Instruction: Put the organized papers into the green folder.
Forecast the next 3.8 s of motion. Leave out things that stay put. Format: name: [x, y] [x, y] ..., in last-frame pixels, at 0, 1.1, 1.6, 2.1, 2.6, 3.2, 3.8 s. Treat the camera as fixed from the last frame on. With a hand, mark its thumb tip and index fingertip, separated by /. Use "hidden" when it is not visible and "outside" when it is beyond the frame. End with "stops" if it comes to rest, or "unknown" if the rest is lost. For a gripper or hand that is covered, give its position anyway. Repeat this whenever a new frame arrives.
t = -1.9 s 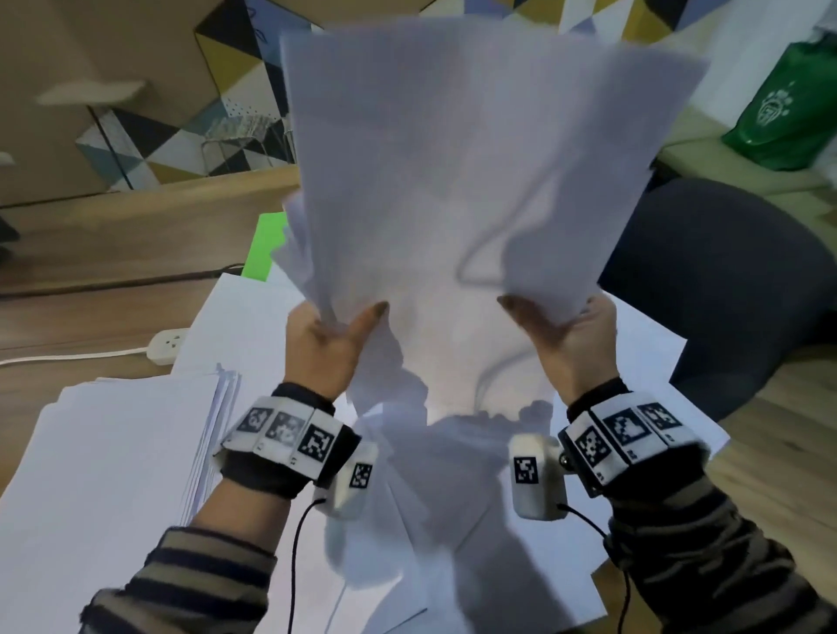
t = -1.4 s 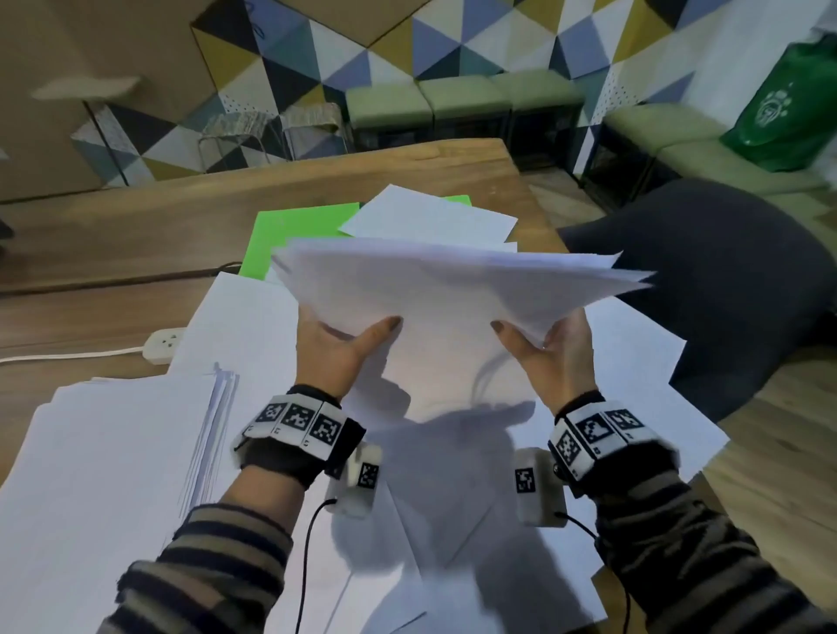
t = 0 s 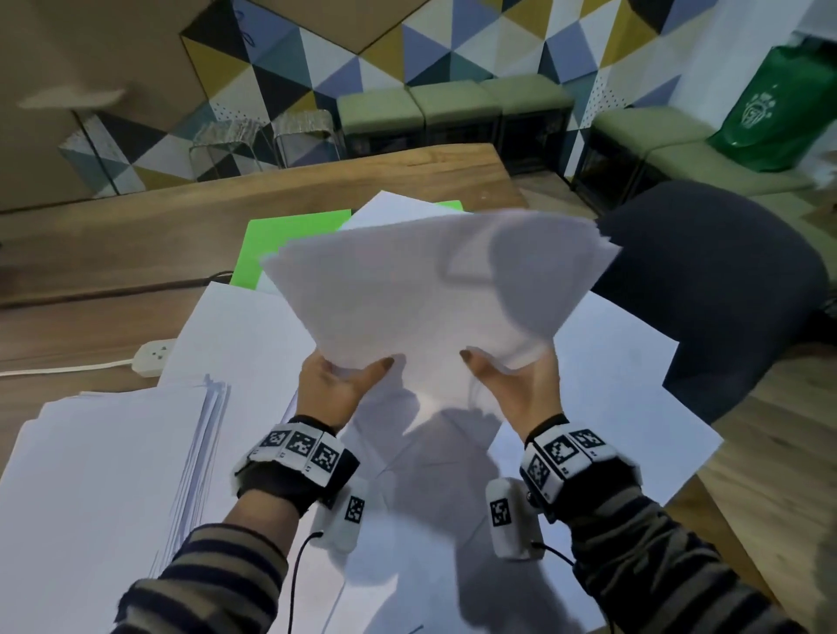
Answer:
sheaf of white paper: [438, 314] [379, 385] [370, 408] [351, 442] [333, 447] [331, 456] [334, 472]
few white paper sheets: [621, 379] [578, 397] [586, 382] [344, 296] hidden hidden hidden
left hand: [396, 362]/[374, 341] [357, 419]/[356, 427] [348, 433]/[343, 437] [328, 449]/[315, 453] [261, 444]/[273, 476] [270, 452]/[269, 472] [268, 446]/[279, 465]
right hand: [460, 344]/[513, 312] [590, 412]/[630, 427] [607, 397]/[614, 385] [409, 351]/[396, 320] [400, 415]/[423, 418] [398, 437]/[427, 394] [402, 439]/[418, 424]

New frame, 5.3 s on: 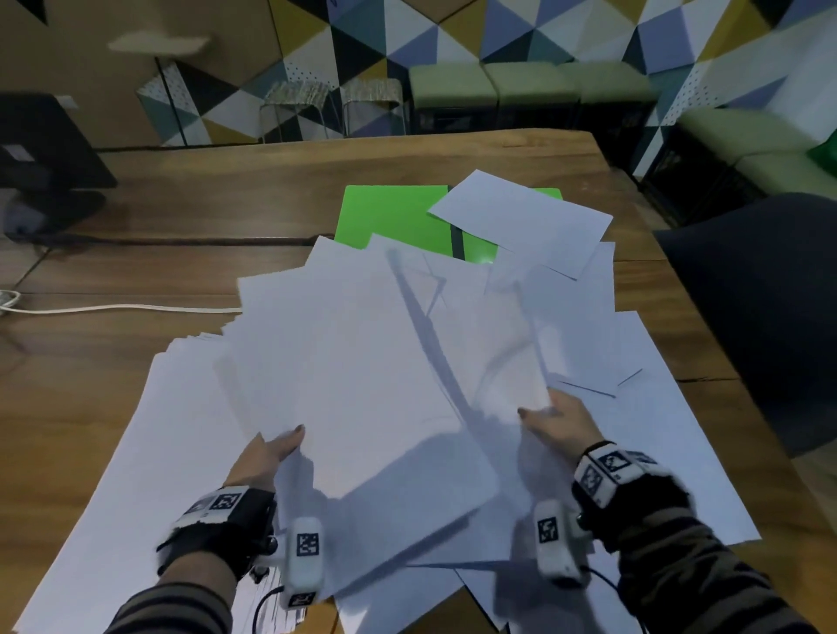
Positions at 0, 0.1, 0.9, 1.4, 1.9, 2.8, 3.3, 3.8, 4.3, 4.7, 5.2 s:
sheaf of white paper: [373, 412] [403, 416] [450, 399] [356, 374] [327, 424] [332, 432] [329, 427] [340, 431] [440, 341] [444, 440] [451, 452]
pair of white paper sheets: hidden hidden hidden [452, 303] [409, 292] [389, 297] [393, 286] [498, 252] [476, 279] hidden hidden
left hand: [311, 420]/[292, 436] [334, 416]/[322, 426] [402, 415]/[377, 392] [300, 390]/[300, 394] [264, 443]/[265, 454] [279, 446]/[283, 456] [277, 446]/[285, 457] [292, 443]/[289, 446] [329, 422]/[315, 412] [364, 386]/[355, 403] [381, 441]/[366, 432]
right hand: [517, 409]/[516, 405] [518, 402]/[514, 393] [505, 421]/[505, 391] [487, 373]/[491, 370] [427, 344]/[469, 335] [392, 342]/[440, 327] [413, 334]/[424, 335] [517, 293]/[530, 297] [561, 297]/[572, 284] [532, 404]/[527, 382] [560, 423]/[561, 423]

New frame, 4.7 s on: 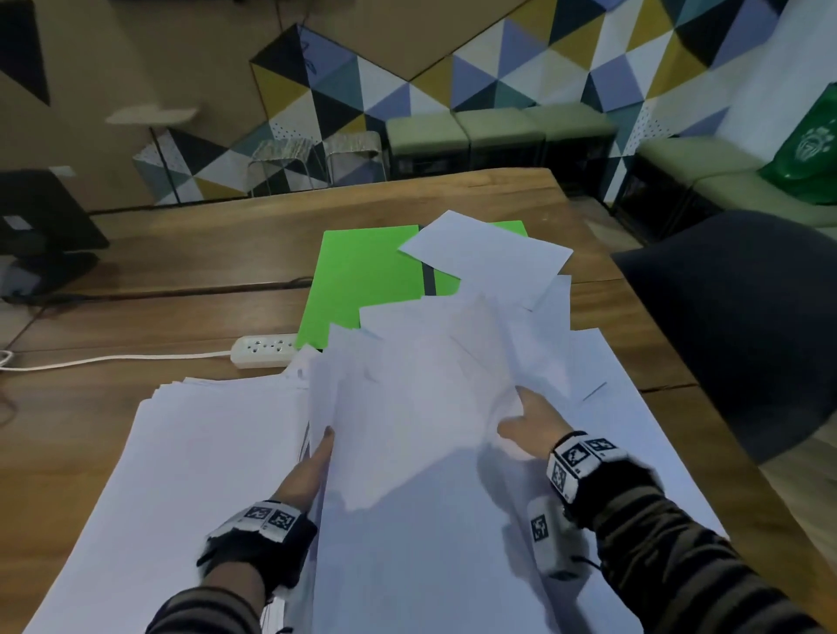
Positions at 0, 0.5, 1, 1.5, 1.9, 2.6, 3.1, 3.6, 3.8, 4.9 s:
sheaf of white paper: [418, 464] [426, 475] [417, 465] [411, 463] [421, 399] [436, 311] [433, 323] [408, 335] [402, 349] [340, 350]
left hand: [337, 416]/[334, 435] [357, 470]/[345, 463] [363, 456]/[355, 454] [372, 468]/[367, 462] [365, 434]/[370, 413] [400, 387]/[385, 373] [377, 356]/[327, 309] [366, 345]/[356, 335] [380, 344]/[373, 322] [275, 344]/[248, 314]
right hand: [498, 423]/[495, 402] [528, 440]/[530, 439] [504, 438]/[515, 454] [494, 437]/[485, 441] [469, 416]/[507, 374] [460, 386]/[476, 362] [495, 311]/[617, 236] [423, 239]/[439, 111] [390, 332]/[364, 274] [392, 366]/[393, 342]

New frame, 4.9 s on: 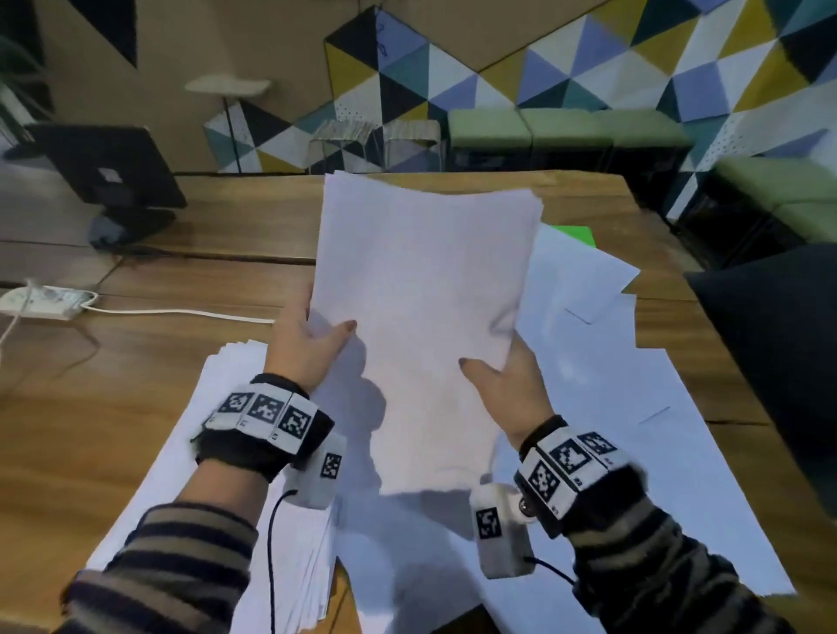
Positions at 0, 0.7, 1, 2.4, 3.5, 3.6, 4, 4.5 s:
sheaf of white paper: [418, 333] [255, 476] [235, 479] stops
bunch of loose white sheets: hidden [368, 439] [368, 439] [496, 480] [476, 472] [472, 465] [544, 451] [539, 413]
left hand: [353, 319]/[329, 286] [238, 410]/[216, 369] [361, 454]/[360, 450] [408, 478]/[359, 491] [406, 475]/[386, 494] [416, 472]/[401, 488] [470, 413]/[455, 402] [447, 368]/[446, 357]
right hand: [466, 357]/[470, 334] [332, 460]/[344, 442] [429, 451]/[430, 449] [549, 478]/[534, 466] [554, 477]/[539, 466] [557, 476]/[542, 466] unknown

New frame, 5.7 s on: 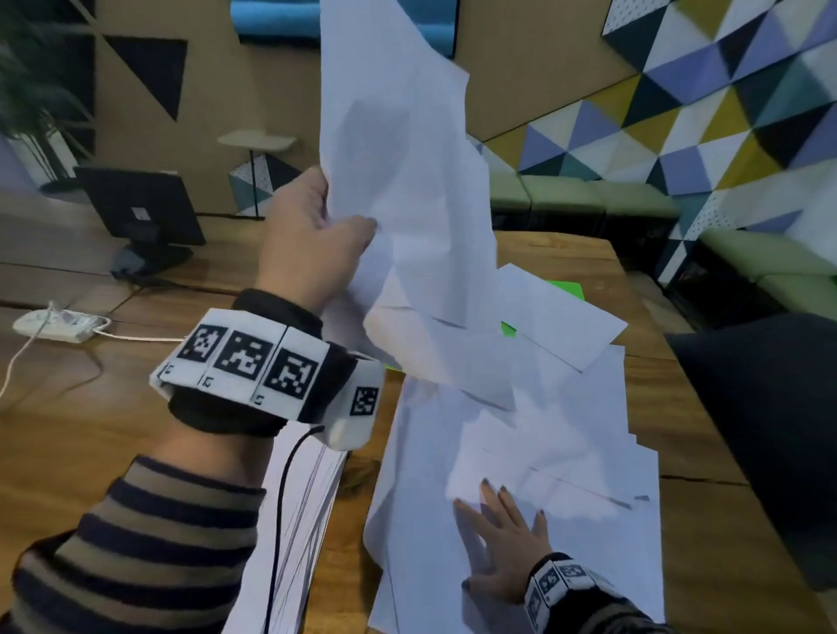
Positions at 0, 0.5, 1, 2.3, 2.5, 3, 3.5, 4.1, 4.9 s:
bunch of loose white sheets: [405, 209] [460, 410] [481, 477] [472, 477] [468, 473] [465, 469] [499, 449] [515, 401] [530, 384]
left hand: [375, 224]/[383, 179] [416, 435]/[405, 414] [402, 507]/[388, 499] [366, 506]/[375, 479] [385, 502]/[383, 484] [394, 469]/[391, 447] [392, 433]/[374, 420] [463, 405]/[440, 398] [479, 358]/[451, 300]

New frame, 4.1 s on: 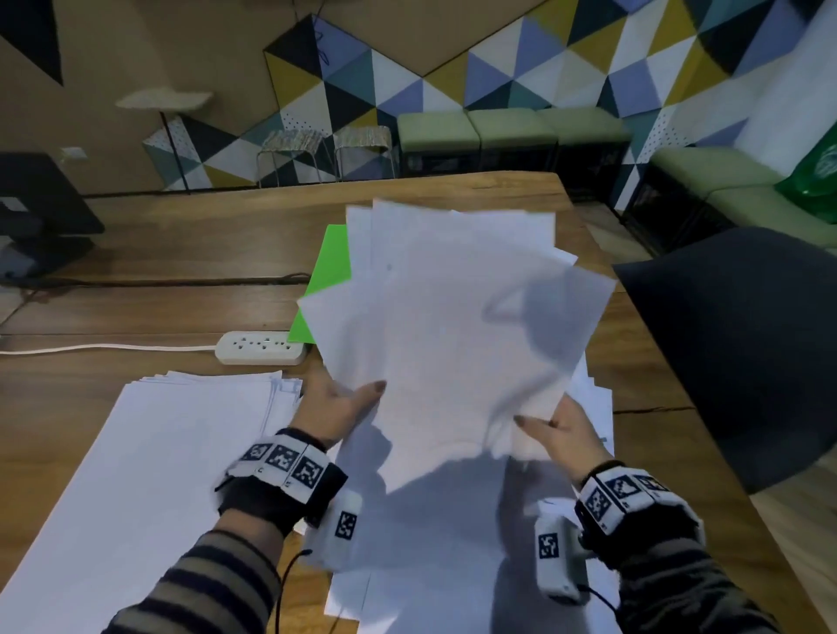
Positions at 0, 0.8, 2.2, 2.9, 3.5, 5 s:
bunch of loose white sheets: [451, 366] [446, 355] [354, 413] [363, 418] [388, 459] [345, 435]
fanned white paper sheets: hidden hidden [507, 362] [515, 368] [510, 402] [574, 256]
left hand: [393, 381]/[370, 375] [376, 338]/[341, 271] [291, 417]/[294, 432] [319, 417]/[310, 426] [339, 444]/[322, 454] [248, 435]/[248, 438]
right hand: [513, 416]/[514, 394] [511, 347]/[542, 291] [565, 411]/[597, 413] [556, 444]/[567, 449] [547, 446]/[583, 470] [627, 352]/[641, 341]

